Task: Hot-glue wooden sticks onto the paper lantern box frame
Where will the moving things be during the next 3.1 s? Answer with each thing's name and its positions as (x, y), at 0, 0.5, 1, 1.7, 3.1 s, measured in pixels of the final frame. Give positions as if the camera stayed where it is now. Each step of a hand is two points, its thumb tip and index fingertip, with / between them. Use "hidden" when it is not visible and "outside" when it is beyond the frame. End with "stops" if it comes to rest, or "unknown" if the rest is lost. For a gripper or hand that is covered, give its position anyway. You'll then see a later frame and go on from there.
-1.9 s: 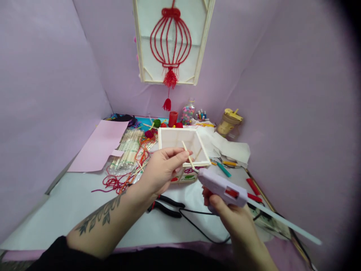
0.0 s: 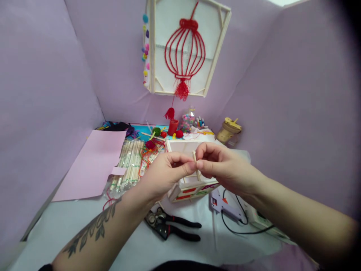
left hand: (213, 168)/(192, 174) (211, 184)/(191, 176) (206, 189)/(189, 178) (172, 142)/(168, 135) (179, 151)/(172, 137)
right hand: (194, 166)/(201, 161) (194, 178)/(199, 168) (194, 182)/(198, 174) (188, 153)/(190, 156) unknown

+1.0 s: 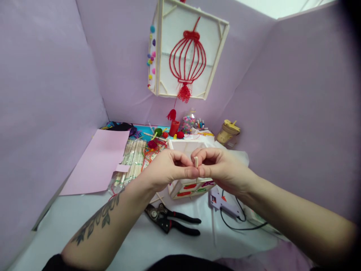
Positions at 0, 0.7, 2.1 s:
left hand: (206, 180)/(191, 172) (175, 140)/(171, 134) (181, 149)/(174, 136)
right hand: (196, 173)/(198, 168) (189, 151)/(191, 155) unknown

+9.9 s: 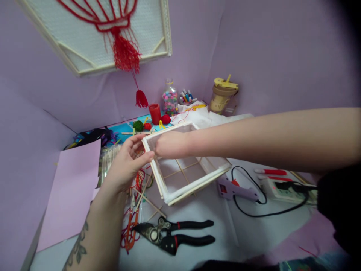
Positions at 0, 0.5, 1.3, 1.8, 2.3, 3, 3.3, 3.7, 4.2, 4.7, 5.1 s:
open paper lantern box frame: (183, 163) (185, 165) (185, 163) (182, 162) (182, 163) (182, 163) (182, 162) (178, 172) (187, 170) stops
left hand: (156, 151)/(146, 137) (155, 152)/(146, 138) (117, 139)/(147, 137) (127, 141)/(157, 139) (128, 144)/(155, 142) (127, 146)/(152, 142) (124, 145)/(151, 141) (120, 142)/(143, 149) (149, 176)/(145, 177) (166, 184)/(157, 184) (166, 181)/(154, 187)

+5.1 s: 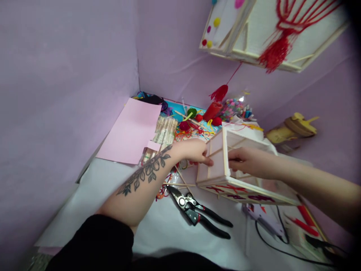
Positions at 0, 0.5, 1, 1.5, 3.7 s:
open paper lantern box frame: (240, 167) (252, 167) (243, 161) (229, 162) (231, 164)
left hand: (213, 165)/(198, 164) (243, 197)/(236, 176) (221, 140)/(221, 135) (200, 115)/(211, 128) (199, 122)/(208, 127)
right hand: (227, 165)/(227, 170) (254, 139)/(247, 138) (267, 154)/(257, 143) (240, 155)/(237, 161) (221, 135)/(207, 111)

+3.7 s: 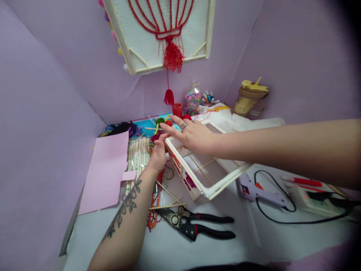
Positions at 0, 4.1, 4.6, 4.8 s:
left hand: (154, 139)/(173, 135) (139, 117)/(145, 122) (196, 209)/(186, 196) (197, 209)/(190, 190)
right hand: (185, 138)/(160, 125) (248, 88)/(232, 97) (282, 174)/(267, 151) (256, 161)/(241, 143)

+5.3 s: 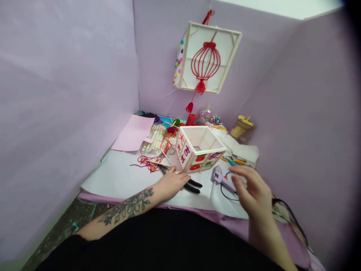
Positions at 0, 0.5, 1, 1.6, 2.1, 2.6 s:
lilac hot glue gun: (223, 179) (223, 179) (223, 179) (223, 179) (219, 175) (258, 130)
black-handled pruning shears: (185, 182) (173, 184) (163, 171) (145, 170) (147, 162) (147, 162)
left hand: (184, 186)/(191, 179) (173, 180)/(180, 179) (162, 176)/(166, 164) (143, 172)/(155, 164) (170, 166)/(176, 161) (172, 130)/(172, 127)
right hand: (231, 173)/(228, 168) (228, 180)/(224, 178) (228, 182)/(224, 180) (229, 181)/(225, 177) (223, 182)/(221, 175) (252, 136)/(247, 137)

